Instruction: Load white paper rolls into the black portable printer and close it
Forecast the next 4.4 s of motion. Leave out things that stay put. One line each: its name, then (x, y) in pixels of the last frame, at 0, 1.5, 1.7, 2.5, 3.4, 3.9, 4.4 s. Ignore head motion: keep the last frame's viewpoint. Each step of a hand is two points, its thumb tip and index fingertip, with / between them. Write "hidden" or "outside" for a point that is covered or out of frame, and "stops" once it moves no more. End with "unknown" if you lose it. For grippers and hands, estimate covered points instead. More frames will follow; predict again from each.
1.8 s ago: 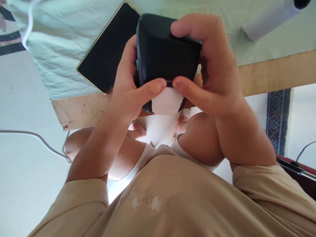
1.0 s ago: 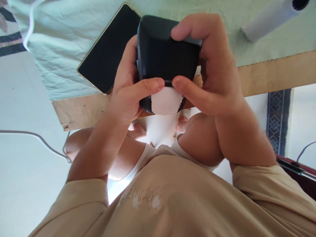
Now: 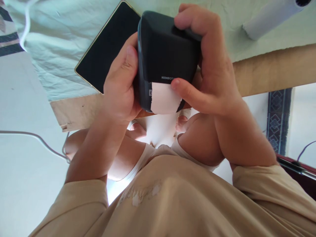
black portable printer: (167, 59) (168, 58) (167, 60) (169, 66) stops
thick white paper roll: (165, 97) (167, 86) (168, 64) (173, 72) (230, 45) (284, 19) (243, 16)
left hand: (129, 44)/(157, 37) (139, 42)/(155, 33) (140, 40)/(154, 36) (159, 50)/(177, 44) (148, 47)/(167, 45) (135, 34)/(157, 55) (133, 35)/(161, 41)
right hand: (178, 84)/(175, 27) (183, 62)/outside unknown

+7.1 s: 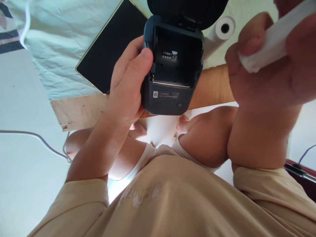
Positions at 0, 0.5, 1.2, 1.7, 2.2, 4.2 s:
thin white paper roll: hidden (229, 72) (181, 63) (174, 64) (175, 66) (173, 98)
left hand: (147, 43)/(162, 49) (146, 42)/(164, 54) (149, 43)/(164, 51) (154, 46)/(164, 50) (150, 45)/(163, 53) (167, 95)/(160, 42)

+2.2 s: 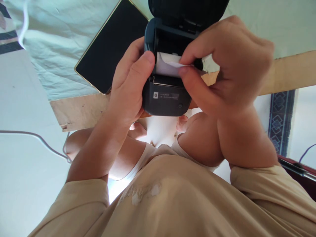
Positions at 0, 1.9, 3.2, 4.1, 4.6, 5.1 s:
black portable printer: (172, 67) (172, 63) (172, 63) (173, 63) (174, 61) (170, 55)
thin white paper roll: (174, 65) (173, 98) (169, 104) (170, 103) (172, 104) (169, 97)
left hand: (148, 45)/(162, 53) (167, 94)/(159, 42) (163, 71)/(164, 43) (165, 68)/(164, 43) (158, 72)/(162, 28) (124, 41)/(162, 29)
right hand: (187, 76)/(185, 70) (193, 81)/(183, 65) (185, 91)/(182, 32) (185, 89)/(179, 42) (187, 85)/(186, 33) (194, 63)/(173, 48)

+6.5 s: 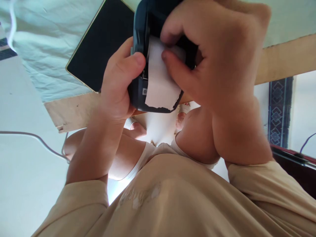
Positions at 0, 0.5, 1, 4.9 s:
black portable printer: (162, 54) (157, 51) (151, 47) hidden
thick white paper roll: hidden hidden (202, 20) (212, 44)
thin white paper roll: (164, 58) (170, 65) outside (259, 5)
right hand: (174, 56)/(173, 42) (173, 82)/(168, 47) outside (208, 47)/(209, 20)

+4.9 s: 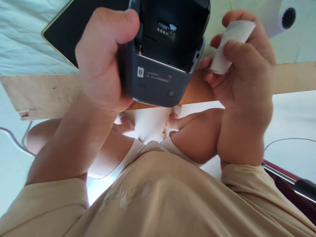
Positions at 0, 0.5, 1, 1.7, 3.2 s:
black portable printer: hidden (167, 44) (163, 35) (164, 33) (172, 33)
thick white paper roll: (230, 45) (265, 21) (234, 26) hidden (175, 50)
right hand: (221, 49)/(225, 22) (256, 30)/outside unknown

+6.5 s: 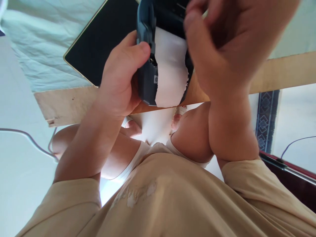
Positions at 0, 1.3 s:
black portable printer: (165, 50) (161, 57)
thick white paper roll: (171, 51) (247, 29)
left hand: (148, 41)/(164, 40) (129, 34)/(148, 29)
right hand: (201, 14)/(192, 31) (258, 22)/(237, 27)

